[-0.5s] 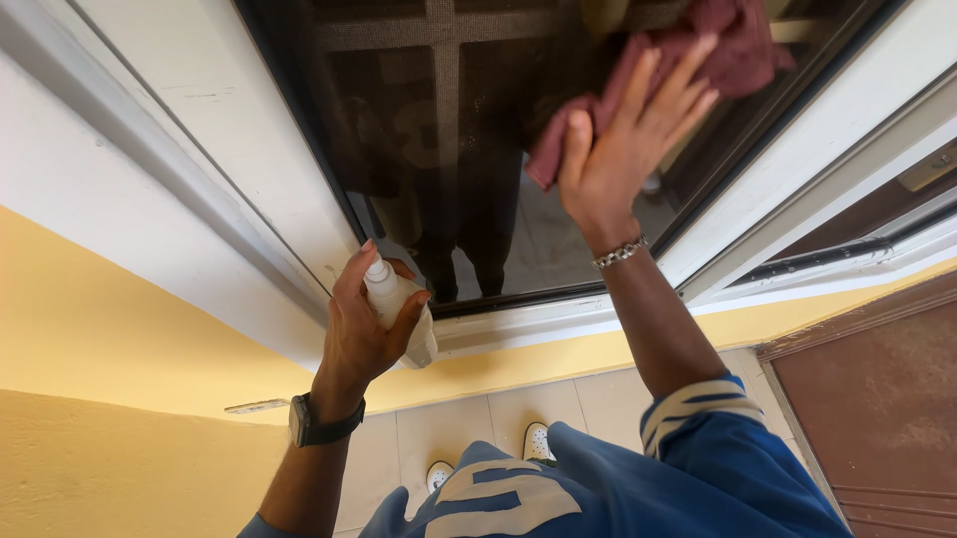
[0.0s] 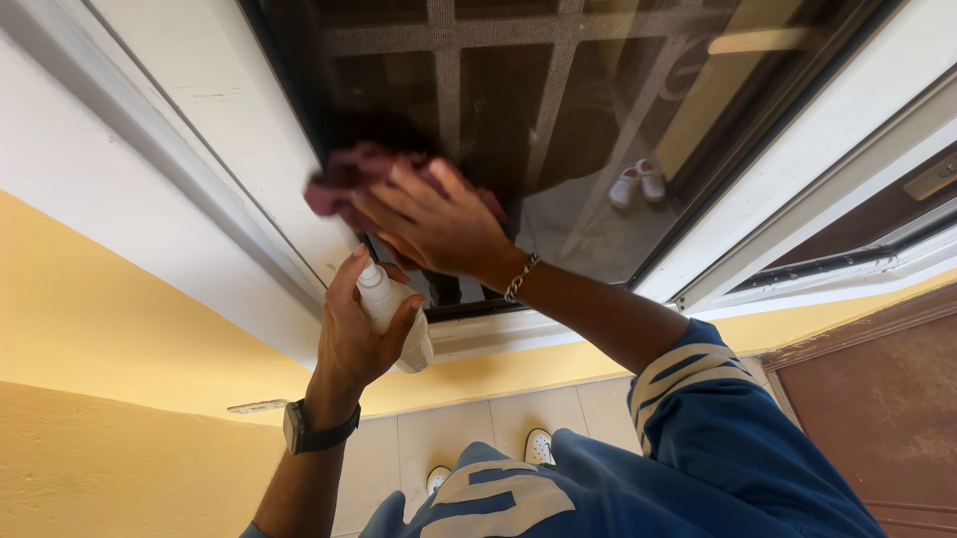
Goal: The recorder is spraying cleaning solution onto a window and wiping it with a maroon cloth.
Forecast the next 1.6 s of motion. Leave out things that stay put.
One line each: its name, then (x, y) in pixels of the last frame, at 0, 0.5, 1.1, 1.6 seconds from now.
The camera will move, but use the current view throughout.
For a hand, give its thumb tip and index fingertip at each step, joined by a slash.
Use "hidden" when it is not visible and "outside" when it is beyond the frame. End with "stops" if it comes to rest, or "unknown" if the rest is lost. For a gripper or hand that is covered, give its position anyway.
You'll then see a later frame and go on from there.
maroon cloth: (392, 187) (560, 186) (687, 204) (590, 84)
white spray bottle: (395, 315) (416, 306) (441, 304) (426, 315)
left hand: (419, 298)/(362, 251) (439, 293)/(389, 243) (462, 292)/(418, 241) (448, 302)/(401, 254)
right hand: (376, 234)/(361, 190) (532, 225)/(541, 189) (641, 209)/(696, 185) (520, 123)/(582, 55)

